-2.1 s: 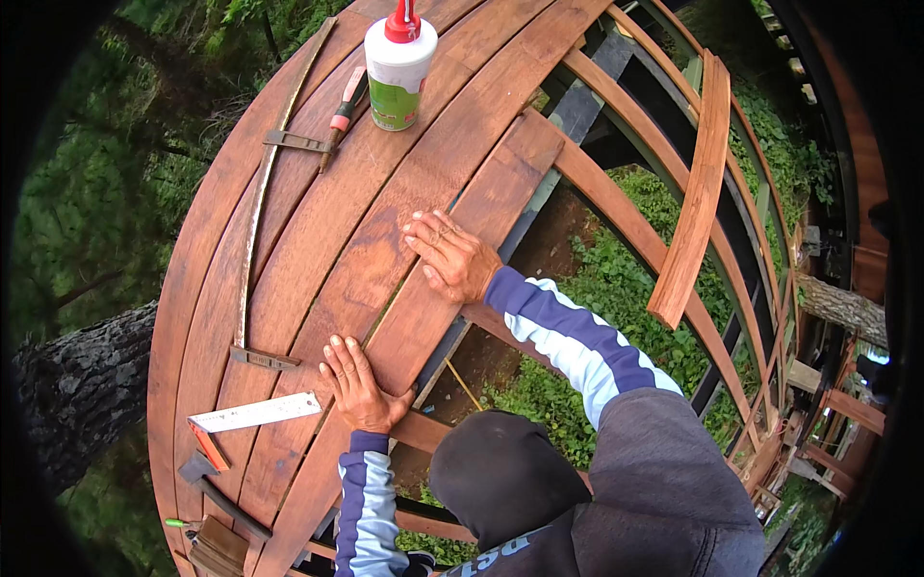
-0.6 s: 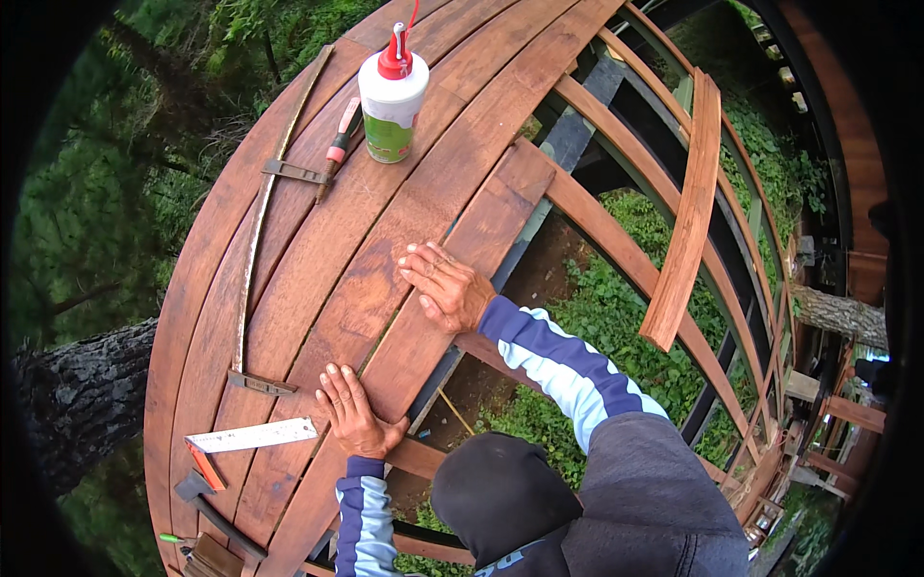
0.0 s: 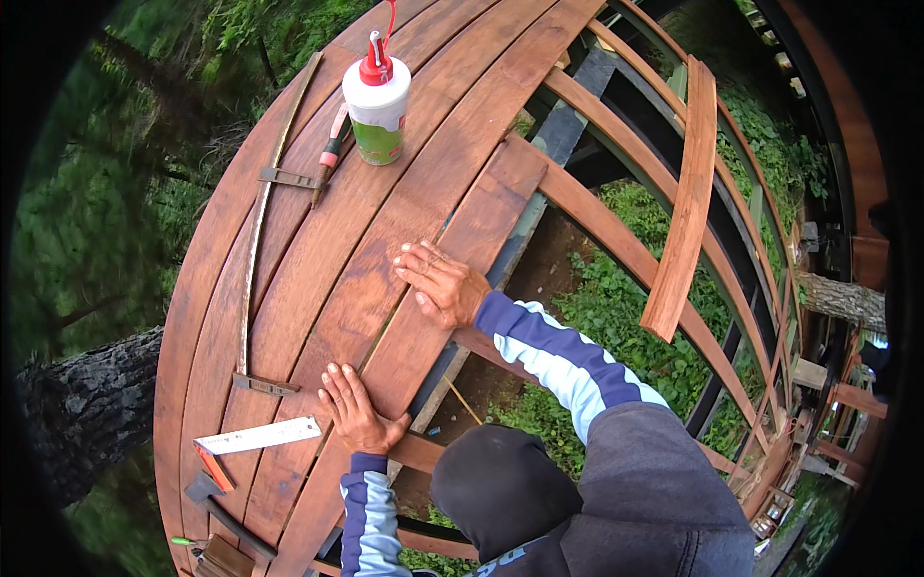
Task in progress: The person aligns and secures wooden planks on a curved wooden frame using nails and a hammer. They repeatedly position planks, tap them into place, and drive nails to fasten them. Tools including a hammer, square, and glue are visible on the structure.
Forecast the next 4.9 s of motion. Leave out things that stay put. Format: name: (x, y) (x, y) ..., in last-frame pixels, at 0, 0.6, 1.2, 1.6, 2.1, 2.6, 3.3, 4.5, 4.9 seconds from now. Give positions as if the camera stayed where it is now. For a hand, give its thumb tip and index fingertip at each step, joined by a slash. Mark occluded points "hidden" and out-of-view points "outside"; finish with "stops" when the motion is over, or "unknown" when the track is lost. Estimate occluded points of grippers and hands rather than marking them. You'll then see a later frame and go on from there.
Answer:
small wooden spacer: hidden hidden hidden hidden (518, 130) (495, 105) hidden (412, 268) (416, 269)
long reddish deck plank: (404, 358) (404, 357) (403, 358) (402, 360) (415, 346) (406, 357) (391, 361) (385, 380) (358, 433)
left hand: (399, 415)/(341, 365) (400, 416)/(342, 366) (399, 414)/(342, 365) (401, 411)/(345, 364) (406, 411)/(348, 361) (406, 408)/(347, 360) (385, 385)/(340, 353) (409, 396)/(346, 352) (341, 500)/(307, 507)

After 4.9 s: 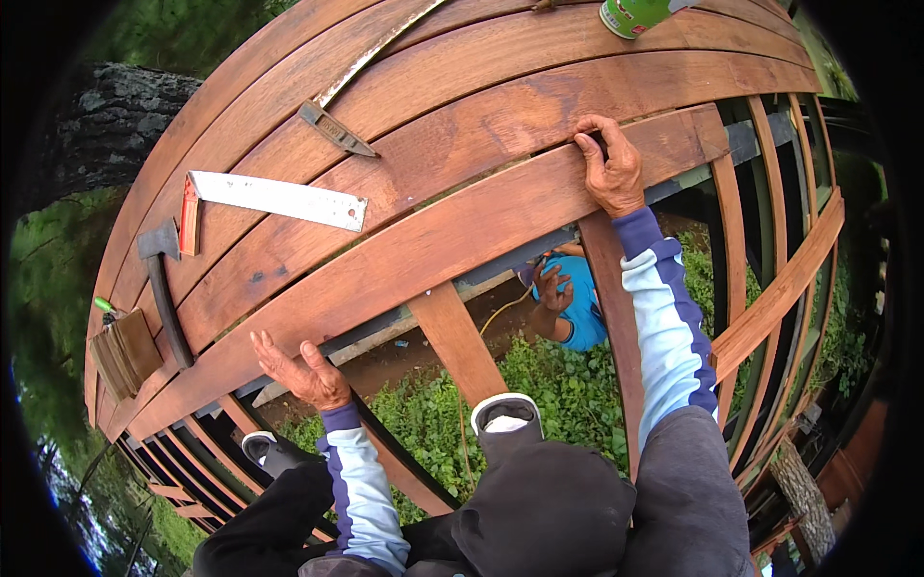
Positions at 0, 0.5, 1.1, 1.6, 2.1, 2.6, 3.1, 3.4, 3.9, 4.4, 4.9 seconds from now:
cardboard box of nails: (124, 353) (124, 353) (124, 353) (119, 348) (136, 349) (152, 357) (241, 302) (248, 293) (266, 276) (232, 298) (179, 286)
small wooden spacer: (588, 136) (593, 137) hidden hidden hidden hidden hidden hidden hidden hidden (457, 115)
long reddish deck plank: (404, 260) (424, 265) (442, 235) (391, 253) (381, 287) (379, 289) (354, 300) (352, 306) (460, 251) (412, 286) (424, 209)
left hand: (314, 337)/(266, 324) (274, 326)/(243, 304) (296, 305)/(258, 296) (135, 348)/(109, 369) (122, 366)/(115, 366) (144, 385)/(138, 391) (283, 298)/(286, 315) (247, 319)/(241, 312) (255, 311)/(261, 303) (220, 333)/(218, 336) (219, 324)/(219, 280)
right hand: (578, 134)/(583, 123) (589, 136)/(591, 127) (604, 105)/(600, 85) (487, 98)/(476, 67) (493, 107)/(477, 77) (490, 110)/(475, 78) (491, 109)/(479, 74) (495, 109)/(483, 75) (491, 109)/(478, 74) (480, 115)/(466, 81) (480, 106)/(467, 81)

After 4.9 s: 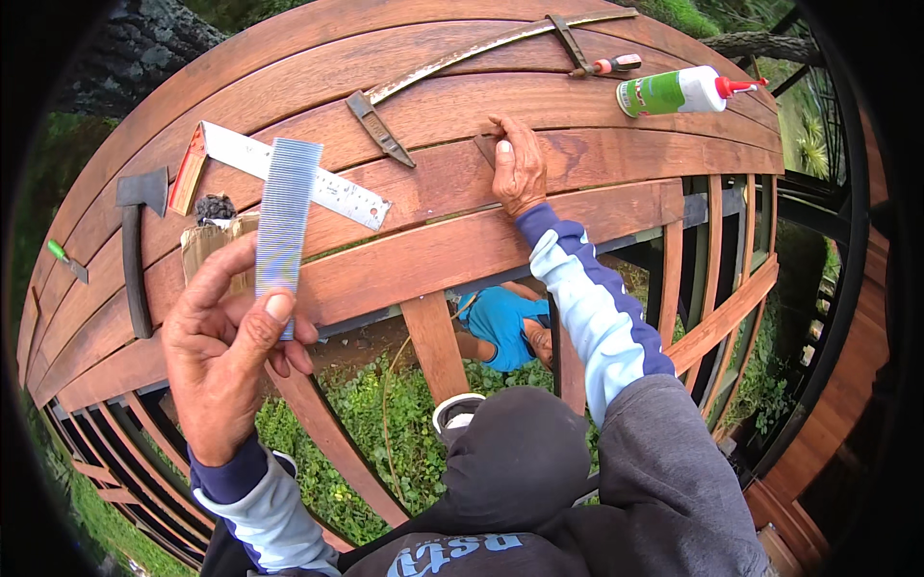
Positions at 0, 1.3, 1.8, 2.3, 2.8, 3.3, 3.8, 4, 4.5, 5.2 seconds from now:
cardboard box of nails: (219, 248) (232, 267) (253, 260) (260, 277) (497, 381) (504, 398) (502, 374) (490, 356) hidden hidden
strip of silver nails: (286, 231) hidden hidden hidden (500, 346) hidden hidden hidden hidden hidden
long reddish deck plank: (407, 265) (407, 265) (407, 265) (407, 265) (407, 265) (407, 265) (407, 265) (407, 265) (407, 265) (428, 303)
left hand: (274, 299)/(261, 251) (227, 281)/(226, 280) (233, 269)/(232, 284) (219, 295)/(216, 300) (420, 373)/(423, 367) (491, 367)/(492, 361) (492, 358)/(505, 348) (489, 366)/(507, 349) (415, 328)/(416, 320) (343, 290)/(322, 262)
right hand: (501, 144)/(495, 118) (184, 226)/(165, 250) (246, 222)/(197, 220) (277, 247)/(291, 255) (536, 398)/(527, 378) (506, 417)/(499, 404) (502, 389)/(499, 380) (498, 380)/(496, 375) (470, 338)/(462, 333) (497, 175)/(509, 165)

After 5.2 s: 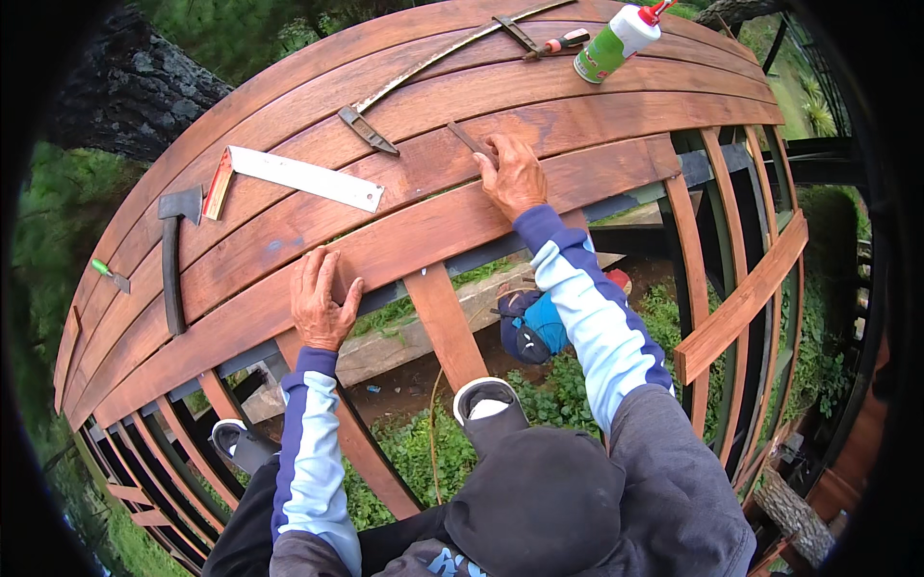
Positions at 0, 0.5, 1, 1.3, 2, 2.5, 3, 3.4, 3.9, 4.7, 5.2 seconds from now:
small wooden spacer: (469, 141) (565, 145) (559, 154) stops
long reddish deck plank: (404, 242) (396, 227) (404, 222) (405, 220) (409, 207) (406, 197) (396, 210) (411, 198) (403, 214) (403, 217) (400, 224)
left hand: (356, 282)/(333, 253) (376, 309)/(324, 239) (371, 308)/(323, 239) (372, 307)/(324, 241) (366, 296)/(316, 246) (323, 278)/(308, 255) (341, 282)/(309, 253) (375, 303)/(307, 247) (373, 298)/(308, 247) (369, 296)/(311, 247) (370, 297)/(315, 248)
right hand: (481, 159)/(490, 149) (573, 147)/(564, 138) (577, 161)/(563, 154) (575, 161)/(560, 153) (565, 162)/(559, 148) (566, 168)/(565, 155) (561, 172)/(563, 148) (555, 164)/(560, 139) (585, 166)/(568, 146) (564, 161)/(556, 150) (559, 167)/(558, 148)

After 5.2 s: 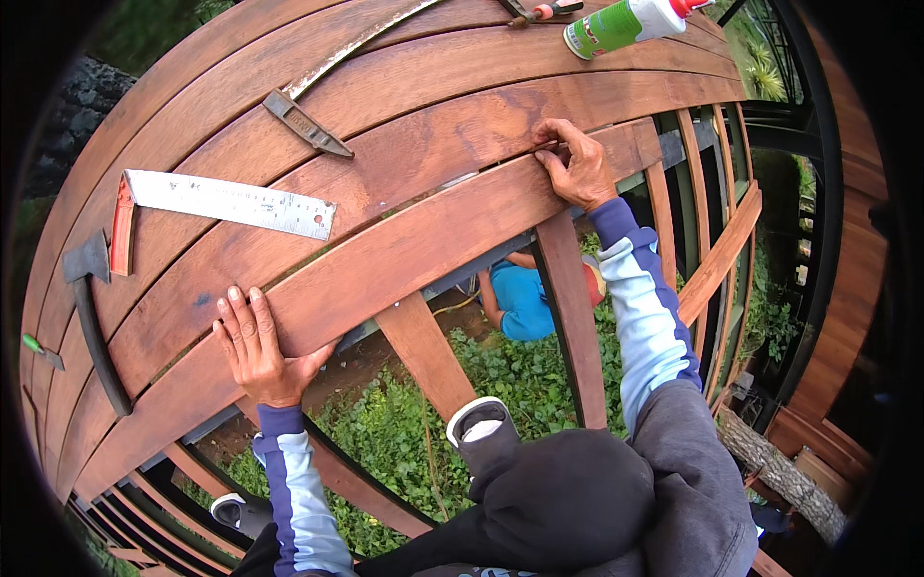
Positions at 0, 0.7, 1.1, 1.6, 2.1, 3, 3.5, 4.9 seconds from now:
small wooden spacer: (549, 147) (533, 148) (533, 148) (533, 148) (530, 153) (570, 193) (550, 144) (541, 147)
right hand: (541, 155)/(541, 134) (556, 173)/(580, 143) (434, 256)/(428, 210) (432, 230)/(442, 191) (526, 157)/(523, 145) (597, 180)/(595, 188) (564, 148)/(564, 143) (538, 199)/(546, 141)

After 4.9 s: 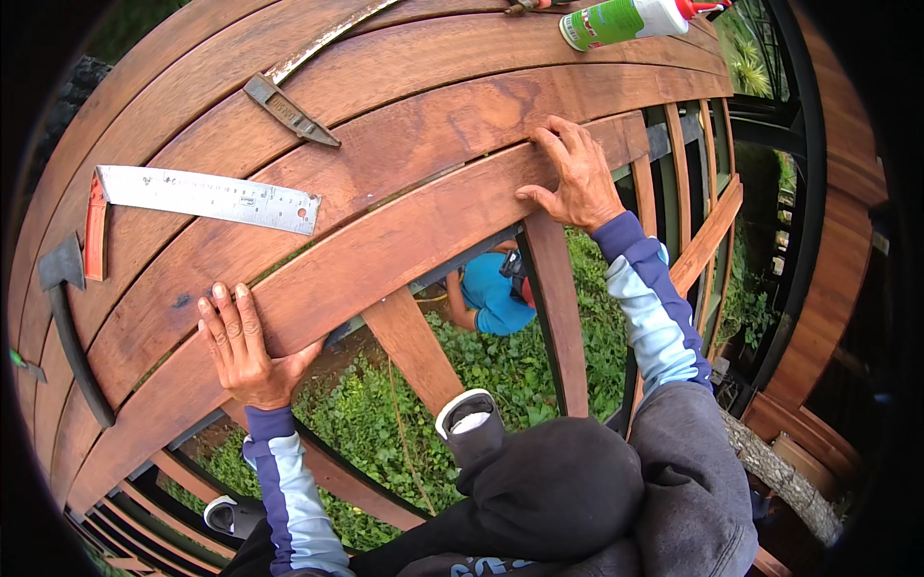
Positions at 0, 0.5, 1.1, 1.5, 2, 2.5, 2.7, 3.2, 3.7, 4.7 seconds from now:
right hand: (527, 189)/(537, 132) (531, 218)/(532, 133) (527, 210)/(538, 126) (522, 214)/(538, 125) (518, 216)/(544, 133) (520, 211)/(546, 129) (522, 205)/(542, 127) (522, 202)/(536, 129) (522, 205)/(537, 131) (529, 217)/(538, 133)

